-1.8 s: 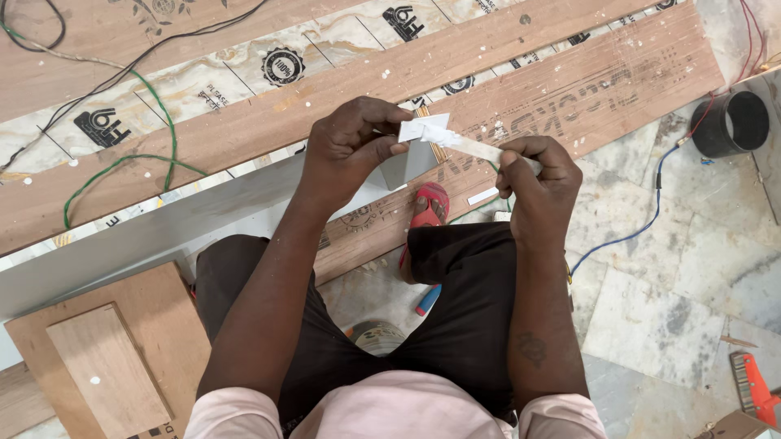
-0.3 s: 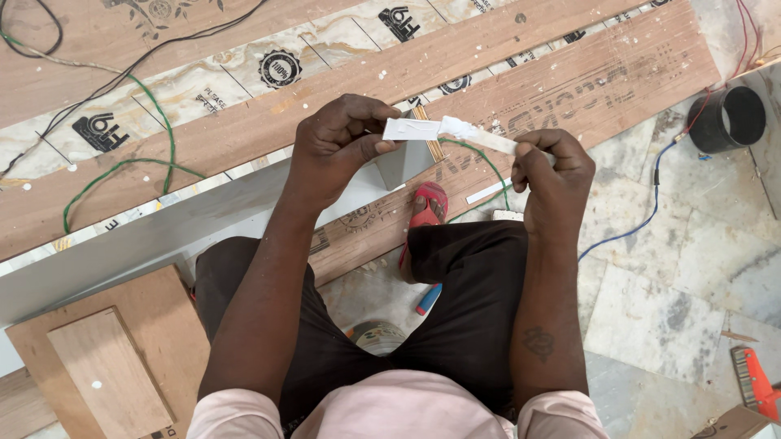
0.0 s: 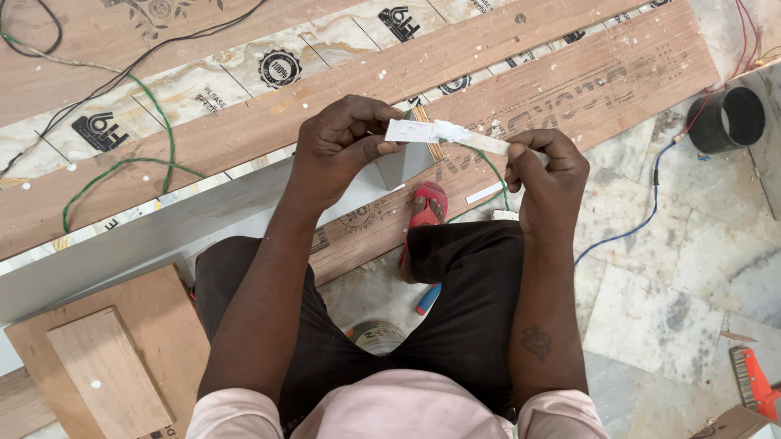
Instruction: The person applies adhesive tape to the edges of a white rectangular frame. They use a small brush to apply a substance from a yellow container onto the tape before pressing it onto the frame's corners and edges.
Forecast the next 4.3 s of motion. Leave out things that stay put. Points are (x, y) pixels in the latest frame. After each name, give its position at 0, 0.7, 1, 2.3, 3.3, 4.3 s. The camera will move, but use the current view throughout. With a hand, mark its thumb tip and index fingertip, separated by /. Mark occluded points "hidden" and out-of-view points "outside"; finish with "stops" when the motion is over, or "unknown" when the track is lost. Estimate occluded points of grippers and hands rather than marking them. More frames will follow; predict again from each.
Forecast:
short white edge-banding strip: (412, 130) (408, 132) (400, 132) (517, 185) (516, 181) (537, 197)
flat glue applicator stick: (480, 141) (486, 139) (553, 150) (514, 309) (533, 340) (612, 306)
left hand: (393, 146)/(390, 116) (387, 138)/(387, 111) (378, 132)/(376, 106) (505, 178)/(493, 166) (502, 175)/(491, 160) (517, 191)/(518, 171)
right hand: (514, 147)/(515, 146) (526, 149)/(525, 147) (581, 174)/(579, 170) (522, 309)/(525, 310) (544, 348)/(542, 348) (632, 327)/(631, 324)

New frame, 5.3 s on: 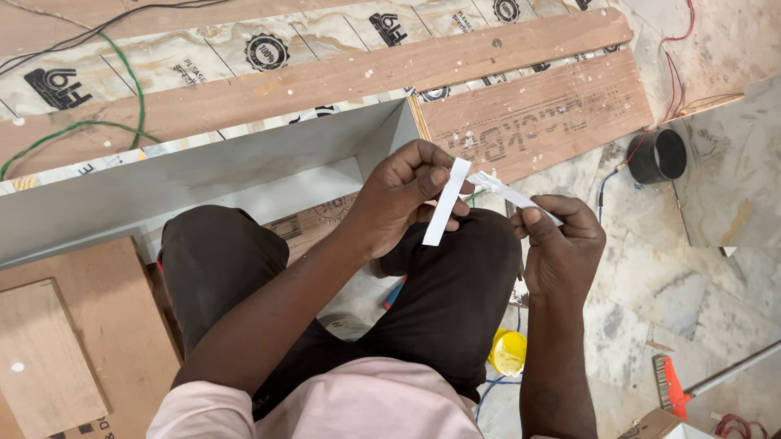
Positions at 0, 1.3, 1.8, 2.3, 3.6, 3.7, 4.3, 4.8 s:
short white edge-banding strip: (447, 202) (445, 212) (447, 212) (447, 209) (466, 200) stops
flat glue applicator stick: (515, 198) (519, 194) (518, 184) (538, 171) (512, 243) (511, 234) (501, 240) (508, 219)
left hand: (438, 169)/(450, 168) (446, 177)/(457, 183) (445, 179)/(453, 185) (445, 178)/(459, 170) (445, 200)/(451, 174) (444, 198)/(450, 173) stops
right hand: (532, 210)/(539, 202) (534, 202)/(541, 196) (534, 195)/(541, 187) (555, 186)/(565, 179) (520, 256)/(533, 245) (523, 252)/(535, 242) (513, 253)/(529, 242) (520, 234)/(538, 223)

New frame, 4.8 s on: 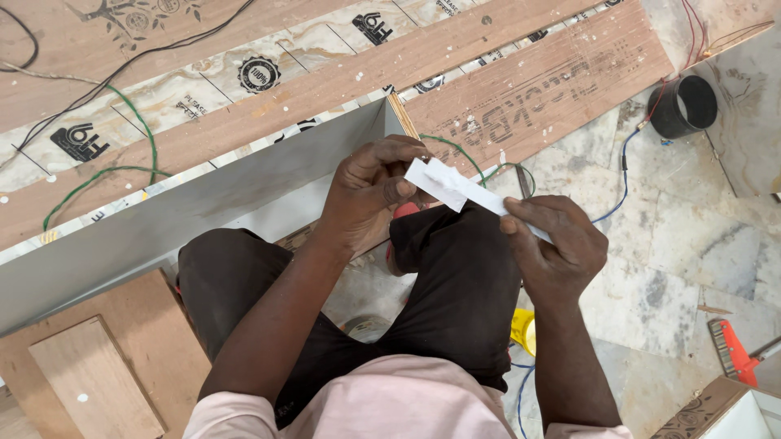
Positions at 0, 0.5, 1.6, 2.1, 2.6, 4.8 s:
short white edge-banding strip: (434, 185) (431, 180) (427, 162) (435, 168) (436, 167) hidden
flat glue applicator stick: (488, 200) (509, 199) (501, 212) (493, 211) (503, 216) (502, 318)
left hand: (411, 187)/(416, 156) (406, 182)/(412, 148) (399, 171)/(401, 138) (413, 176)/(412, 146) (413, 177)/(415, 148) unknown
right hand: (503, 213)/(518, 199) (519, 211)/(533, 202) (520, 232)/(534, 223) (507, 225)/(523, 215) (516, 228)/(530, 218) (509, 316)/(514, 319)

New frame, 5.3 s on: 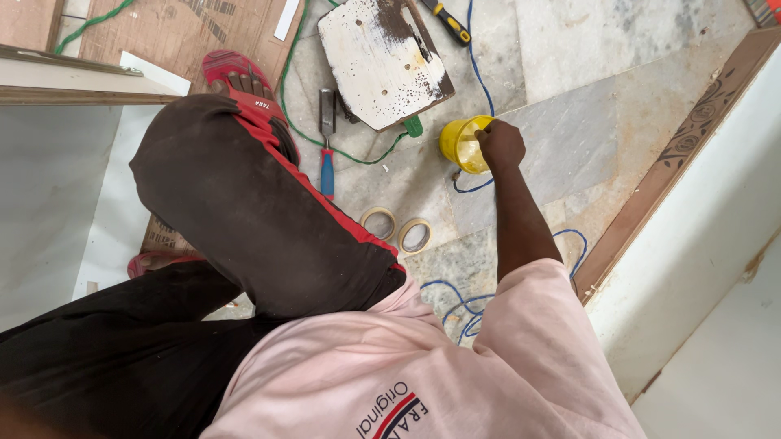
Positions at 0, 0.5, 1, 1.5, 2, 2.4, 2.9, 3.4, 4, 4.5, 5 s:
right hand: (477, 133)/(486, 132) (497, 35)/(497, 34) outside outside outside outside outside outside outside stops

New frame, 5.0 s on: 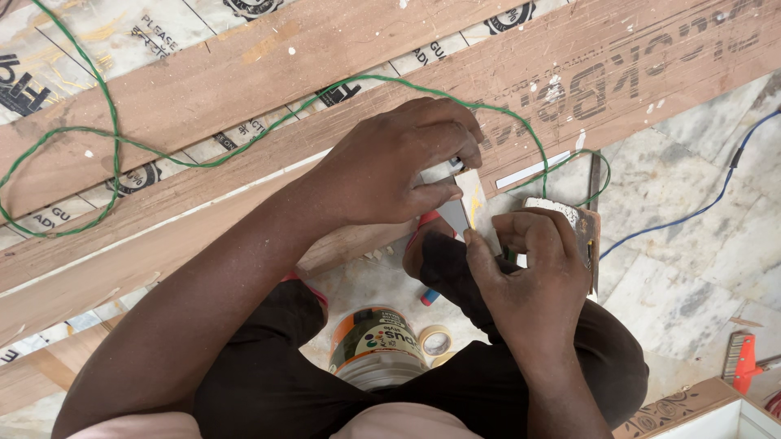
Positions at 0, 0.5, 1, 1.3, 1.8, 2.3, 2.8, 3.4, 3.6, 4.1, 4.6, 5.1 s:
left hand: (451, 197)/(468, 166) (451, 196)/(476, 159) (451, 194)/(471, 158) (448, 192)/(470, 164) (450, 193)/(469, 166) (454, 182)/(483, 147) (466, 172)/(472, 158) (462, 177)/(476, 164) (464, 175)/(477, 162) (485, 187)/(480, 151) (480, 171)/(483, 134) (472, 167)/(473, 132)
right hand: (473, 238)/(505, 228) (472, 238)/(503, 229) (469, 234)/(498, 226) (468, 233)/(497, 225) (468, 231)/(495, 226) (466, 226)/(493, 220) (462, 220)/(493, 208) (459, 219)/(487, 213) (457, 215)/(486, 208) (464, 209)/(492, 200) (515, 199)/(502, 197) (480, 222)/(492, 199)

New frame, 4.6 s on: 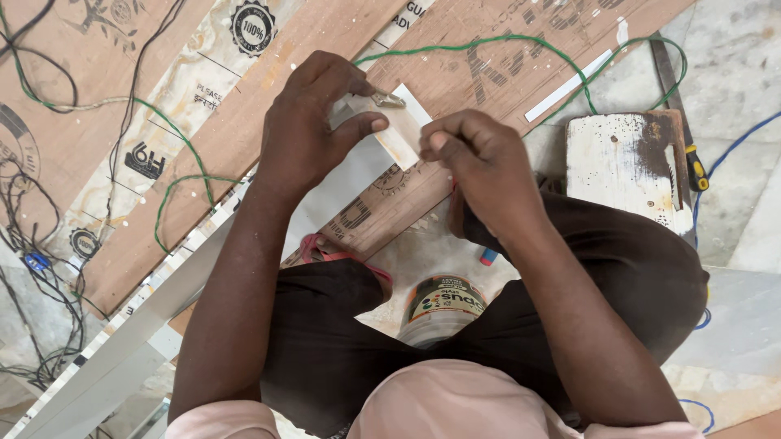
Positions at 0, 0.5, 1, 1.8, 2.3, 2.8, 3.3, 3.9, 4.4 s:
short white edge-banding strip: (395, 146) (388, 148) (387, 145) (394, 141) (387, 133) (391, 129) (394, 128) (383, 113) (373, 110)
left hand: (382, 126)/(364, 93) (377, 126)/(358, 95) (378, 128)/(359, 97) (383, 122)/(365, 88) (383, 117)/(361, 86) (379, 110)/(347, 35) (390, 110)/(350, 62) (361, 71)/(354, 70) (353, 65)/(348, 67)
right hand: (437, 138)/(429, 141) (403, 174)/(408, 147) (404, 156)/(406, 147) (407, 144)/(412, 127) (406, 164)/(393, 126) (406, 133)/(407, 103) (400, 137)/(398, 121) (402, 131)/(397, 116) (395, 129)/(385, 109)

